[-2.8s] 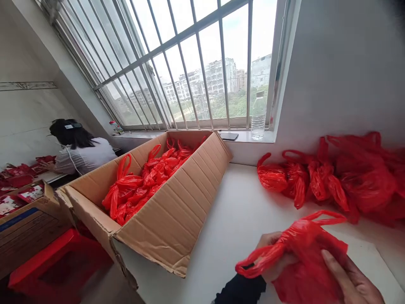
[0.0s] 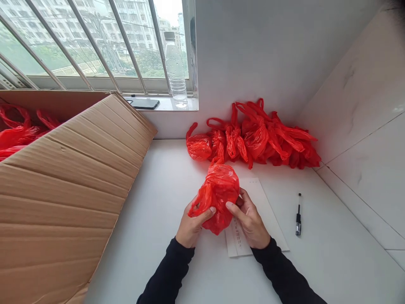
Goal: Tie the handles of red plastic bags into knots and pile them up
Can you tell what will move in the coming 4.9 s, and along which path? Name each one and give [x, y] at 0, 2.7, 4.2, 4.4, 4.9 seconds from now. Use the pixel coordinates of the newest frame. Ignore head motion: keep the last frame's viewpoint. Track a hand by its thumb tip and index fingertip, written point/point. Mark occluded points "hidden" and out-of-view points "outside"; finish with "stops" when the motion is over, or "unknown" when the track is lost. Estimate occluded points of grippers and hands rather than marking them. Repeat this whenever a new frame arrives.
red plastic bag: [199, 147] [199, 143] [235, 192] [225, 191] [223, 214]
left hand: [217, 210]/[213, 191] [199, 153]/[196, 152] [212, 196]/[215, 189] [207, 196]/[207, 186] [202, 197]/[201, 186]
right hand: [230, 200]/[230, 189] [215, 207]/[207, 207] [248, 192]/[240, 188] [246, 192]/[235, 188] [262, 187]/[238, 180]

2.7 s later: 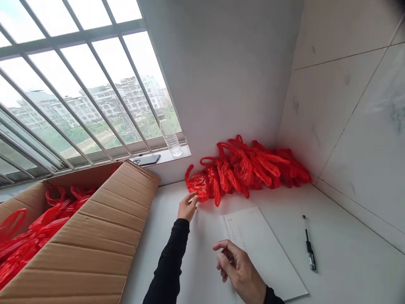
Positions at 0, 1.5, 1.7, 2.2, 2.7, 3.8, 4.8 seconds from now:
red plastic bag: [198, 186] [233, 231] [224, 231] [225, 258] [229, 267] [232, 270] [214, 271]
left hand: [200, 195]/[198, 194] [214, 239]/[219, 229] [211, 239]/[211, 228] [205, 241]/[206, 228] [220, 252]/[218, 231] [226, 249]/[220, 238] [209, 240]/[214, 234]
right hand: [219, 251]/[213, 251] [246, 228]/[239, 225] [244, 229]/[235, 225] [259, 220]/[238, 216] [230, 240]/[227, 232] [229, 243]/[228, 237] [232, 239]/[228, 231]

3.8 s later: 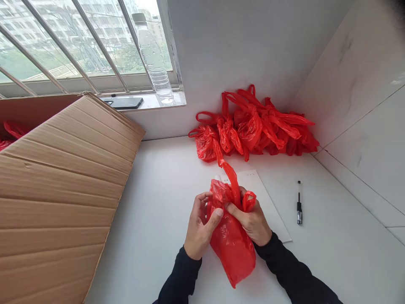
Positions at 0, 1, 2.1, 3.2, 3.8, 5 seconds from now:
red plastic bag: [230, 230] [208, 230] [222, 213] [217, 201] [220, 202] [212, 199]
left hand: [221, 209]/[214, 197] [202, 199]/[205, 193] [209, 205]/[208, 190] [212, 206]/[200, 186] [212, 206]/[198, 182] [208, 207]/[193, 183]
right hand: [225, 203]/[224, 197] [229, 199]/[223, 191] [230, 199]/[229, 188] [223, 207]/[230, 178] [227, 206]/[231, 179] [222, 206]/[225, 188]

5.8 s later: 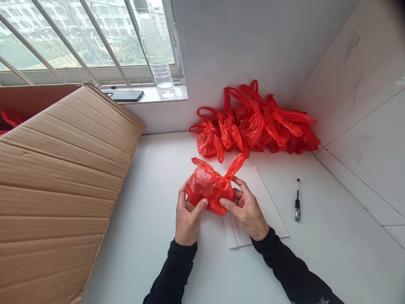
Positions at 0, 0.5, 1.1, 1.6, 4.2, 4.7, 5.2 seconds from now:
red plastic bag: [209, 189] [211, 191] [224, 198] [212, 202] outside outside hidden
left hand: [208, 198]/[193, 179] [210, 198]/[198, 179] [215, 203]/[212, 187] [200, 197]/[208, 182] unknown
right hand: [222, 199]/[228, 179] [223, 200]/[229, 180] [229, 197]/[228, 177] [215, 223]/[214, 188] unknown

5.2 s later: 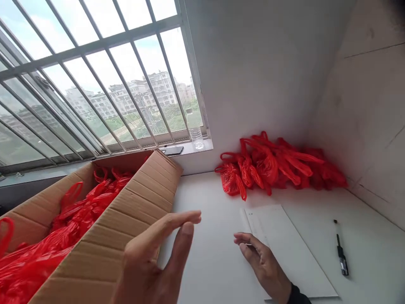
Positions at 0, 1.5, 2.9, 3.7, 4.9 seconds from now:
red plastic bag: [232, 180] [254, 213] [248, 240] [251, 249] [252, 253]
left hand: [173, 228]/[166, 209] [239, 232]/[249, 236] [233, 225]/[239, 224] [241, 230]/[243, 233] [242, 232]/[241, 239]
right hand: [242, 243]/[234, 238] [276, 213]/[273, 218] [256, 223]/[255, 226] [252, 230]/[253, 220] [254, 225]/[253, 217]

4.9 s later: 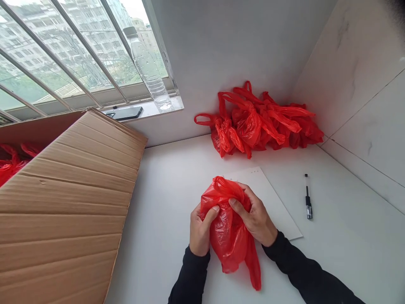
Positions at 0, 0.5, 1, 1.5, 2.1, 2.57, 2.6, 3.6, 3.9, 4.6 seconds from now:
red plastic bag: [228, 222] [228, 224] [226, 224] [228, 224] [220, 217] [227, 205] [226, 205] [225, 201] stops
left hand: [218, 206]/[217, 212] [216, 206]/[218, 210] [215, 207]/[217, 208] [224, 211]/[222, 207] [207, 203]/[209, 198] [219, 210]/[213, 194] [219, 209]/[212, 194] [221, 210]/[216, 195] [222, 210]/[217, 194] [227, 213]/[223, 201]
right hand: [231, 199]/[229, 188] [231, 199]/[231, 199] [228, 208]/[228, 203] [229, 207]/[228, 203] [224, 212]/[223, 204] [235, 198]/[233, 191] [234, 198]/[233, 191] [228, 208]/[230, 186] [231, 203]/[233, 187] [230, 203]/[233, 187]

